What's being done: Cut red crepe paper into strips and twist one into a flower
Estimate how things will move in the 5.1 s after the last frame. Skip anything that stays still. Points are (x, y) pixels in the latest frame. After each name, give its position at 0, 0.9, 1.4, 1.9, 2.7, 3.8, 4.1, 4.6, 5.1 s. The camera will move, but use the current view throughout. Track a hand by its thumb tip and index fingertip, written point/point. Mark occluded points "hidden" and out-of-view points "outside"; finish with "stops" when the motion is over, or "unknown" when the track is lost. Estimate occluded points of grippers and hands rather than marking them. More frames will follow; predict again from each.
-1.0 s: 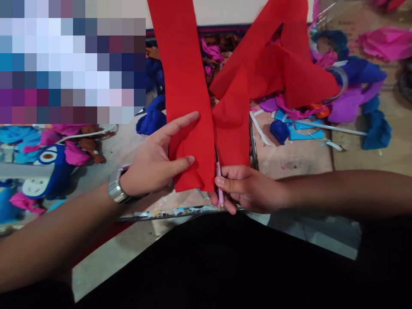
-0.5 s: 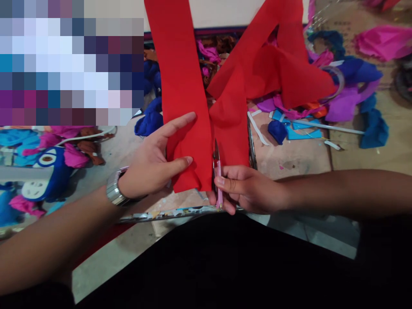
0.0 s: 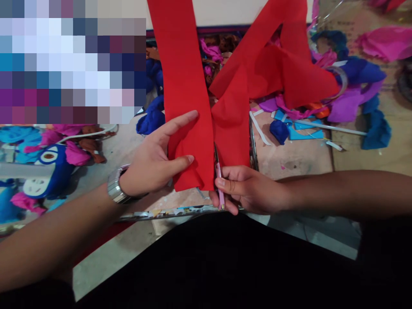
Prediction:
wide red crepe paper strip: (184, 86) (186, 87) (185, 87) (185, 87) (185, 92) (183, 98) (182, 99) (183, 101) (184, 104)
pink thread snips: (219, 175) (220, 170) (220, 169) (220, 169) (220, 167) (216, 170) (215, 170) (216, 166) (217, 163)
left hand: (204, 158)/(201, 114) (207, 162)/(205, 117) (207, 161)/(204, 116) (206, 161)/(204, 116) (201, 145)/(198, 117) (198, 151)/(199, 128) (199, 151)/(199, 128) (200, 153)/(200, 129) (204, 156)/(203, 132)
right hand: (211, 181)/(217, 196) (212, 172)/(219, 185) (214, 173)/(219, 186) (214, 173)/(220, 187) (212, 171)/(217, 182) (207, 176)/(215, 187) (206, 175)/(215, 187) (208, 173)/(215, 184) (208, 169)/(214, 181)

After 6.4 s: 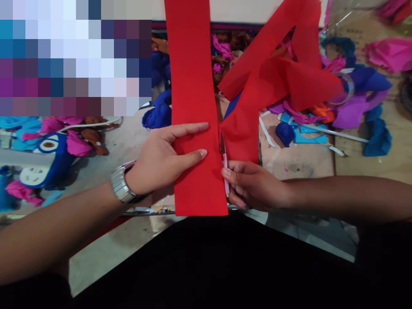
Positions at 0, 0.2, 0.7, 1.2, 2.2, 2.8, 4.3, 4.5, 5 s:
wide red crepe paper strip: (193, 99) (194, 100) (195, 100) (193, 99) (193, 100) (195, 98) (200, 104) stops

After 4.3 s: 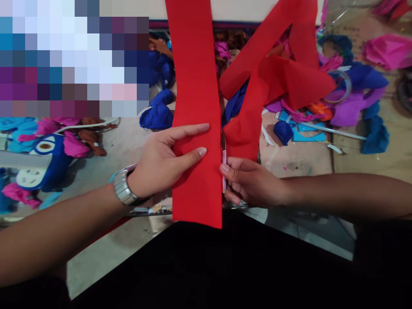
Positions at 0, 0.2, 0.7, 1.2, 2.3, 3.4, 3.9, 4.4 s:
wide red crepe paper strip: (197, 103) (197, 103) (197, 103) (196, 103) (199, 105) hidden outside (253, 52)
pink thread snips: (224, 160) (224, 160) (224, 160) (224, 164) (224, 158) hidden outside (319, 148)
left hand: (212, 150)/(209, 128) (212, 150)/(209, 127) (211, 149)/(209, 127) (210, 148)/(208, 126) (213, 152)/(210, 130) (181, 116)/(194, 104) (211, 154)/(213, 125) (236, 197)/(257, 180)
right hand: (218, 165)/(218, 178) (218, 164)/(218, 177) (218, 165)/(220, 178) (218, 169)/(222, 186) (217, 161)/(220, 173) unknown

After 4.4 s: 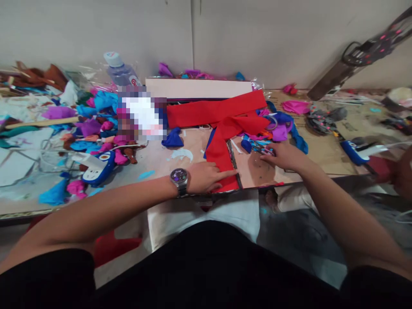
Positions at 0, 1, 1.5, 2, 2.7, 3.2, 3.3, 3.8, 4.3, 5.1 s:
tapered red crepe paper strip: (222, 136) (218, 139) (222, 142) (207, 132) (227, 86) (153, 178) (145, 175) (160, 170) (157, 148) (143, 148)
left hand: (222, 184)/(234, 172) (206, 165)/(216, 163) (212, 174)/(219, 155) (212, 151)/(208, 145) (174, 161)/(176, 156) unknown
right hand: (261, 156)/(266, 153) (226, 172)/(220, 166) (224, 169)/(223, 168) (203, 157)/(198, 116) outside (220, 148)/(223, 146) (214, 151)/(217, 152) (216, 136)/(215, 133) (212, 146)/(210, 144) (214, 151)/(210, 149)

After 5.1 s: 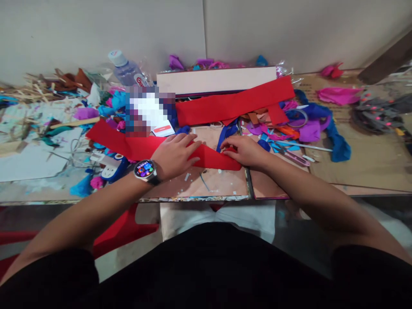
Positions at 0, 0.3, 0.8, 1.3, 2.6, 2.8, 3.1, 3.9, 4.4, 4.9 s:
tapered red crepe paper strip: (151, 149) (150, 151) (167, 163) (167, 158) (155, 155) (153, 157) (152, 156) (147, 155) stops
left hand: (198, 157)/(203, 143) (198, 157)/(207, 146) (187, 140)/(192, 137) (188, 83)/(187, 77) (216, 180)/(217, 164) (217, 179)/(215, 168) (218, 182)/(216, 171) (215, 175)/(213, 166) stops
right hand: (225, 152)/(220, 150) (223, 162)/(218, 161) (221, 164)/(216, 164) (220, 160)/(215, 158) (226, 142)/(219, 140) (229, 145)/(218, 144) (221, 152)/(215, 143) (242, 125)/(241, 117) (251, 116)/(248, 117) (219, 166)/(219, 156)

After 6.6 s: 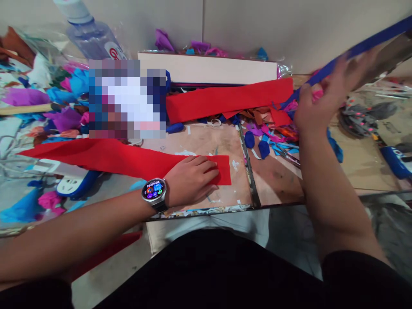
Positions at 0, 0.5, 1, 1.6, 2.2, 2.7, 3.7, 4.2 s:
narrow dark blue paper strip: (335, 64) (262, 104) stops
left hand: (217, 186)/(217, 174) (216, 182)/(216, 171) (216, 181)/(216, 170) (217, 184)/(218, 165) stops
right hand: (301, 88)/(331, 56) (231, 145)/(219, 142) (221, 158)/(221, 159) (222, 156)/(218, 148) (222, 156)/(217, 147) (225, 157)/(215, 151) stops

